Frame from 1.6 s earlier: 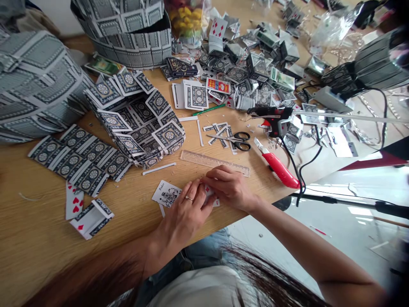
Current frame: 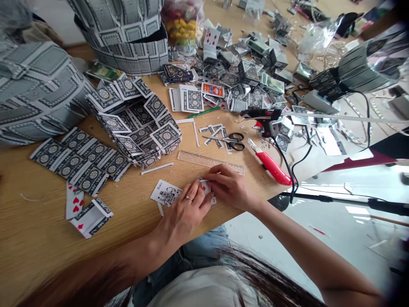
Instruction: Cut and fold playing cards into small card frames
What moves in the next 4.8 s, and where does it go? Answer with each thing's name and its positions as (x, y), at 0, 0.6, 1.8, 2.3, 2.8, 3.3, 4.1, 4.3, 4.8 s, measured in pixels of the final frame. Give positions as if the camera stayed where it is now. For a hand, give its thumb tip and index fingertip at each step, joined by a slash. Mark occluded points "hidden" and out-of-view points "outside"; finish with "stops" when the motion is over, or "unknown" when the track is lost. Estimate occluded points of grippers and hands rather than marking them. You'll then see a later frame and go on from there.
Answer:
folded ace of diamonds card: (207, 191) (207, 193) (208, 191) (206, 191) (206, 190) (192, 194) (179, 197) stops
left hand: (202, 202)/(211, 193) (203, 197)/(212, 190) (202, 200)/(212, 192) (202, 204)/(211, 193) (201, 203)/(211, 194) (199, 197)/(202, 188) (200, 209)/(195, 216) (197, 212)/(193, 215) (185, 191)/(185, 215)
right hand: (211, 184)/(202, 178) (215, 189)/(202, 180) (210, 187)/(213, 191) (209, 177)/(208, 178) (210, 182)/(210, 178) (200, 192)/(205, 184) (189, 200)/(179, 196) (187, 202)/(178, 196) (188, 192)/(175, 192)

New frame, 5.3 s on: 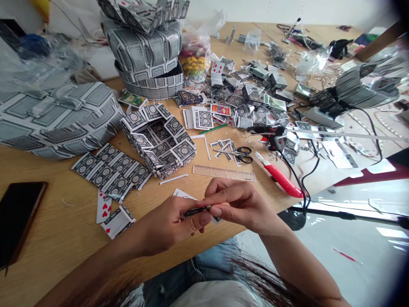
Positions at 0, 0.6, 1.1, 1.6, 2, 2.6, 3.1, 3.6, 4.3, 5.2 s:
folded ace of diamonds card: (200, 211) (196, 217) (194, 198) (190, 192) (201, 212) (198, 206) (196, 189) (188, 186) (190, 192) (205, 195)
left hand: (213, 215)/(210, 227) (212, 221)/(208, 235) (205, 199)/(200, 220) (199, 193)/(198, 209) (197, 210)/(212, 200) (199, 208)/(211, 199) (198, 186)/(197, 187) (194, 174)/(185, 180) (196, 182)/(190, 179) (203, 191)/(195, 179)
right hand: (211, 213)/(198, 202) (209, 220)/(198, 209) (206, 193)/(199, 195) (204, 195)/(208, 199) (215, 206)/(210, 212) (209, 202)/(208, 202) (202, 185)/(202, 184) (202, 206)/(196, 201) (196, 212)/(187, 209) (210, 186)/(216, 193)

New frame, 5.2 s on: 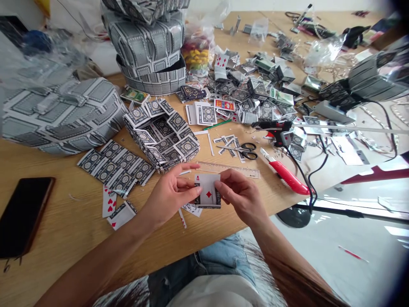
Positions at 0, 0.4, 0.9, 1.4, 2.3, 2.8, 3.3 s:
folded ace of diamonds card: (208, 191) (207, 190) (209, 194) (210, 194) (211, 198) (205, 197) (180, 182)
left hand: (206, 187)/(198, 175) (205, 181)/(199, 181) (199, 182)/(204, 177) (206, 186)/(208, 176) (205, 193)/(209, 188) (203, 186)/(203, 184) (169, 172)/(171, 169)
right hand: (214, 182)/(220, 189) (212, 180)/(210, 174) (216, 178)/(215, 180) (217, 182)/(213, 188) (212, 180)/(210, 189) (204, 179)/(207, 191) (183, 163)/(184, 176)

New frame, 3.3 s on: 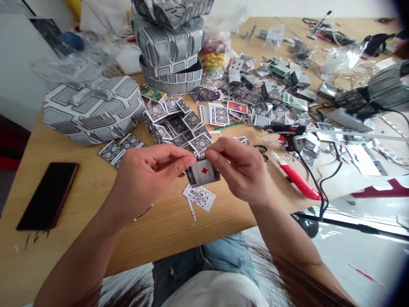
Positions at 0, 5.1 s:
folded ace of diamonds card: (203, 171) (219, 197)
right hand: (208, 153)/(206, 166) (186, 156)/(197, 136)

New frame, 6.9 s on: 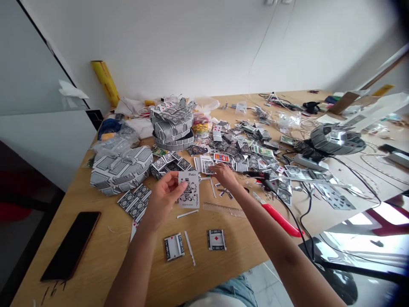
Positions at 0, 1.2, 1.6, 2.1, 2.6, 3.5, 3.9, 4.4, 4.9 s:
joker playing card: (189, 189) (182, 170) (183, 172) (214, 193) (216, 205) stops
five of diamonds card: (207, 165) (191, 167) (194, 171) (221, 195) (222, 208) (224, 208) (224, 210) (221, 213) (218, 208)
clear plastic ruler: (224, 210) (224, 210) (224, 210) (233, 196) (235, 197) (239, 199) stops
left hand: (189, 182)/(186, 176) (182, 172)/(176, 168) (185, 174)/(177, 170) (212, 194)/(207, 184) (212, 203)/(213, 194) (214, 217)/(217, 209) (213, 217)/(218, 210) (213, 216)/(217, 211) (214, 218)/(218, 215)
right hand: (209, 174)/(209, 171) (188, 173)/(190, 172) (194, 180)/(197, 180) (228, 195)/(227, 192) (220, 204)/(221, 198) (227, 211)/(229, 205) (232, 213)/(226, 207) (229, 214)/(220, 209) (227, 217)/(218, 211)

